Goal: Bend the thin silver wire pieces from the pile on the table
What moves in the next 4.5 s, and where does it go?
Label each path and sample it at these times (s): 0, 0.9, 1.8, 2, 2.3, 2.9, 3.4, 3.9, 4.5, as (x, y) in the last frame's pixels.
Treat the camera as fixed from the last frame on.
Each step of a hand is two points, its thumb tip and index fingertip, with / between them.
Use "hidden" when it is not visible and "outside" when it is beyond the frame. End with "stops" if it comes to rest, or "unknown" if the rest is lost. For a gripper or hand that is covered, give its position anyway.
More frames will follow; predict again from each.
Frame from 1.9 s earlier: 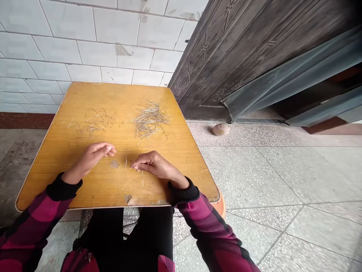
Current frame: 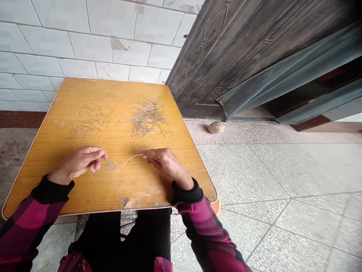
thin silver wire piece: (131, 158) (122, 154) (118, 154) (118, 160) (113, 168) (114, 173) (115, 173) (117, 169) (121, 166)
left hand: (108, 155)/(108, 163) (114, 156)/(113, 159) (104, 150)/(105, 150) (102, 149)/(104, 149) (104, 151)/(105, 151) (114, 157)/(112, 157) (119, 159)/(115, 160) (118, 158)/(114, 165) (120, 165)/(115, 173)
right hand: (145, 157)/(138, 155) (134, 158)/(125, 155) (129, 164)/(124, 161) (126, 172)/(120, 168) (122, 182)/(114, 179) (117, 190)/(116, 190) (111, 194)/(109, 193) (114, 188)/(111, 187) (123, 169)/(120, 170)

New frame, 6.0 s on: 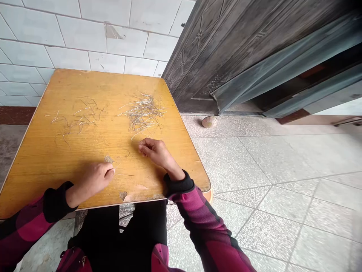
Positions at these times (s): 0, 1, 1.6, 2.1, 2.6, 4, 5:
thin silver wire piece: (124, 161) (122, 166) (120, 161) (119, 155) (119, 142) (130, 161) (125, 162)
left hand: (111, 168)/(107, 178) (116, 169)/(116, 165) (110, 166)/(112, 171) (116, 163)/(112, 172) (116, 159)/(112, 172) (122, 178)/(113, 189) (114, 159)/(118, 160)
right hand: (139, 148)/(139, 152) (136, 183)/(136, 181) (132, 174)/(132, 177) (131, 166)/(127, 168) (129, 154)/(123, 156) (132, 150)/(133, 157) (126, 159)/(126, 164)

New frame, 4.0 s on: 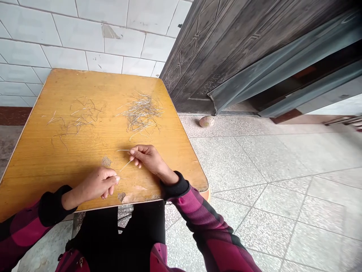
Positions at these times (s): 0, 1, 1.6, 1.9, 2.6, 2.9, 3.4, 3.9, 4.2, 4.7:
thin silver wire piece: (128, 162) (123, 163) (114, 173) stops
left hand: (120, 178)/(111, 190) (112, 160)/(116, 161) (106, 155)/(109, 149) (104, 153)/(107, 148) (97, 147)/(100, 145) (68, 132)/(70, 131) (63, 133)/(65, 136) (59, 124)/(61, 128) (72, 129)/(74, 131) (77, 132)/(79, 133)
right hand: (130, 151)/(131, 157) (124, 159)/(125, 165) (123, 153)/(122, 155) (130, 150)/(130, 152) (130, 153)/(129, 156) (129, 154)/(128, 156) (129, 156)/(126, 158) (131, 153)/(129, 155) (135, 186)/(133, 177) (133, 181)/(132, 184)

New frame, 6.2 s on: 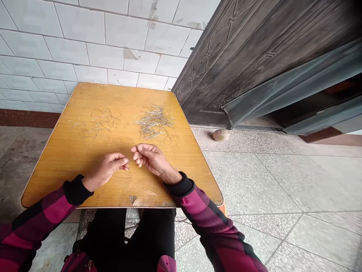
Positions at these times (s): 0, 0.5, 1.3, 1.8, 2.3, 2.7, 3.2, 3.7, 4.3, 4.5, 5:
thin silver wire piece: (130, 166) (139, 174) (142, 163) (133, 171) (129, 166) (130, 165) (132, 163) (141, 154) (128, 150) (131, 155) (133, 160)
left hand: (129, 158)/(128, 161) (123, 157)/(125, 155) (116, 154)/(117, 158) (128, 166)/(126, 174) (126, 167)/(126, 173) (131, 169)/(127, 176) (130, 166)/(124, 174) (124, 163)/(120, 170) (120, 159)/(117, 165) (121, 159)/(119, 166) (123, 167)/(122, 172)
right hand: (138, 146)/(132, 150) (135, 156)/(131, 161) (139, 156)/(137, 160) (130, 164)/(129, 170) (133, 167)/(129, 168) (132, 167)/(128, 167) (140, 161)/(133, 159) (159, 145)/(153, 148) (189, 132)/(184, 134) (180, 139)/(175, 132) (145, 155)/(137, 154)

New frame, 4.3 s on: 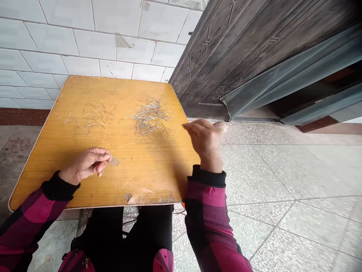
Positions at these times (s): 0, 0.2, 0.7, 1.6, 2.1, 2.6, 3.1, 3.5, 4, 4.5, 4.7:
thin silver wire piece: (122, 147) (125, 152) (127, 157) (125, 156) (121, 147) (121, 149) (124, 150) (117, 147) (114, 156) (116, 163) (118, 162)
left hand: (112, 157)/(110, 163) (114, 157)/(112, 164) (115, 165)/(115, 171) (119, 158)/(120, 163) (108, 146)/(109, 144) (111, 147)/(111, 146) (115, 152)/(115, 151) (105, 144)/(105, 142) (107, 145)/(107, 143) (115, 147)/(115, 146) (118, 148)/(118, 148)
right hand: (185, 125)/(180, 128) (175, 133)/(170, 127) (139, 152)/(131, 151) (135, 158)/(132, 159) (132, 157)/(127, 153) (127, 160)/(127, 159) (132, 156)/(130, 156) (129, 157)/(125, 153) (125, 174)/(120, 169) (122, 179)/(116, 177) (119, 181)/(113, 178)

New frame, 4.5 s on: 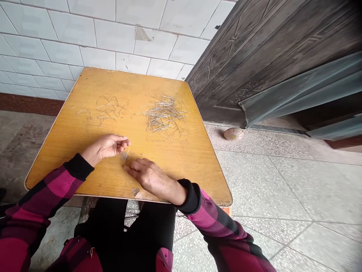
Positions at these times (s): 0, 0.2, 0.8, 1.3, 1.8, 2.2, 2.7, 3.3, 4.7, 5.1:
thin silver wire piece: (126, 156) (128, 156) (134, 162) (138, 143) (141, 141) (140, 141) (138, 142) (143, 149) (138, 147) (143, 151)
left hand: (126, 140)/(126, 139) (129, 142)/(130, 142) (133, 152)/(135, 156) (127, 139)/(123, 148) (129, 151)/(121, 159) (127, 151)/(120, 158) (127, 154)/(119, 161) (130, 161)/(123, 168) (132, 158)/(124, 165) (131, 162)/(123, 171)
right hand: (131, 173)/(125, 170) (128, 174)/(122, 171) (123, 181)/(118, 179) (133, 164)/(130, 164) (134, 159)/(133, 160) (140, 156)/(136, 158) (151, 151)/(151, 153) (147, 141)/(147, 144) (143, 162)/(143, 165) (145, 147)/(147, 150)

